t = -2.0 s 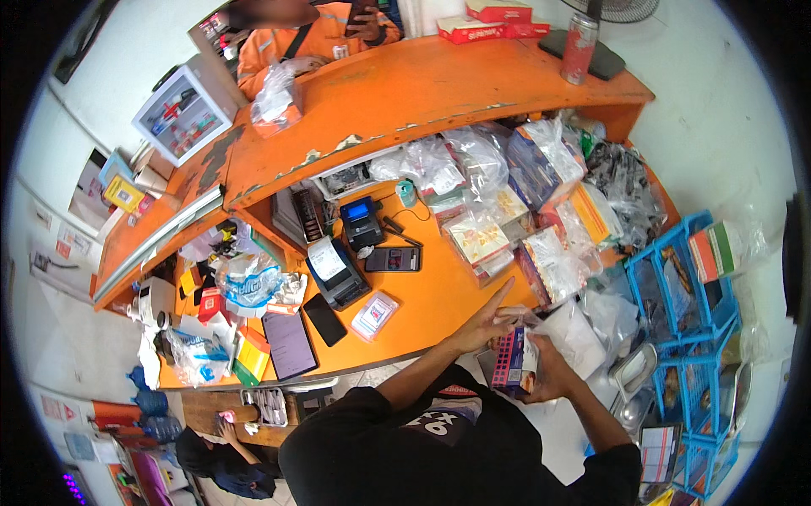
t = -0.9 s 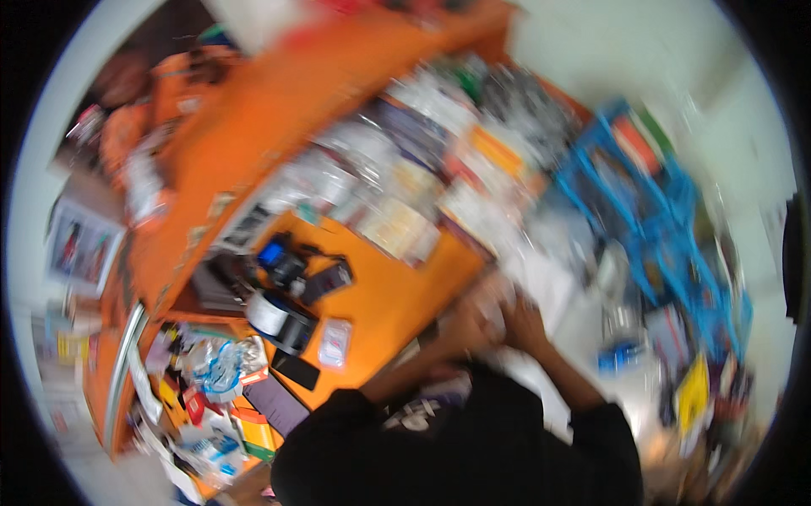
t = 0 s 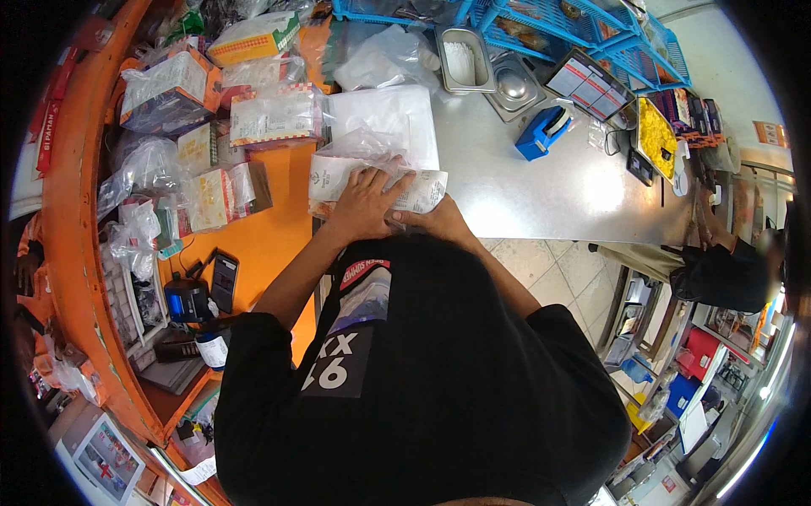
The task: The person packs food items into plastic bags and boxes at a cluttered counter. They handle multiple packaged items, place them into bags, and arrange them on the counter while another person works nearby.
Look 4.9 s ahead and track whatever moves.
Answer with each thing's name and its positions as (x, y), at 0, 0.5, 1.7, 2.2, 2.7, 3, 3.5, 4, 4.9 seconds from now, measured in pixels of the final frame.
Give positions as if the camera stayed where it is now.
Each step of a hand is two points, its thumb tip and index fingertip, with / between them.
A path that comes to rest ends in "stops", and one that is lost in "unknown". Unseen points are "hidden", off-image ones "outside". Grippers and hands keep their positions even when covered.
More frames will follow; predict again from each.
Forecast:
purple food box with receipt in clear plastic bag: (378, 192) (376, 181) (407, 209) (431, 187) (436, 197) (447, 204) (473, 223) (417, 236) (391, 116)
left hand: (398, 219)/(413, 172) (390, 205)/(404, 156) (403, 208)/(415, 179) (401, 199)/(412, 170) (412, 196)/(422, 170) (439, 202)/(452, 176) (432, 256)/(424, 188) (417, 208)/(435, 184) (383, 157)/(358, 107)
right hand: (402, 216)/(405, 199) (438, 190)/(430, 194) (444, 161)/(450, 145) (416, 187)/(416, 165) (410, 206)/(409, 194) (451, 192)/(454, 179) (402, 252)/(422, 174) (433, 317)/(412, 299) (377, 188)/(370, 178)

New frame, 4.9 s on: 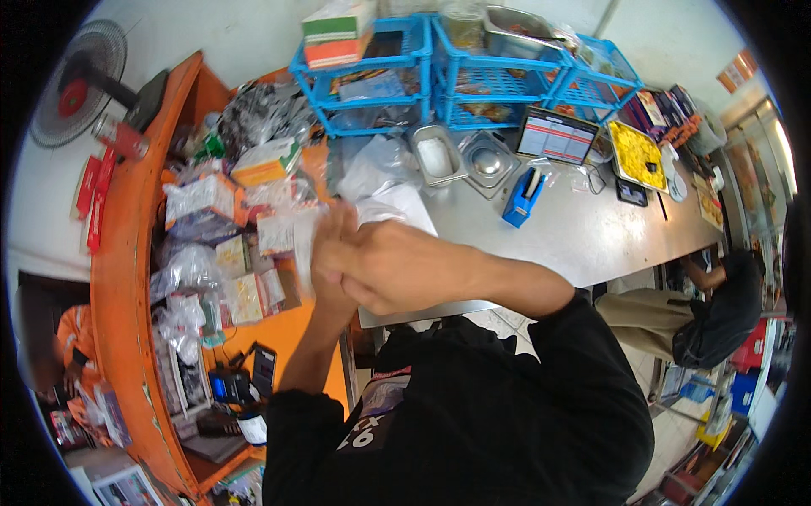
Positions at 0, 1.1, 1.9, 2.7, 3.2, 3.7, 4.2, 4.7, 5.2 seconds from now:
purple food box with receipt in clear plastic bag: (367, 221) (445, 281) (435, 288) (418, 274) (420, 270) (426, 265) (426, 258) (424, 244) (423, 234)
left hand: (375, 253)/(351, 216) (379, 242)/(392, 243) (412, 279)/(425, 255) (437, 295)/(435, 279) (432, 299)/(432, 276) (444, 280)/(440, 273) (449, 274)/(447, 268) (447, 267)/(445, 255) (451, 252)/(446, 248)
right hand: (356, 274)/(348, 267) (488, 314)/(464, 258) (437, 290)/(435, 268) (439, 147)/(447, 142) (446, 127)/(445, 123) (294, 186)/(288, 183) (280, 186)/(279, 183) (440, 236)/(440, 232) (461, 247)/(453, 240)

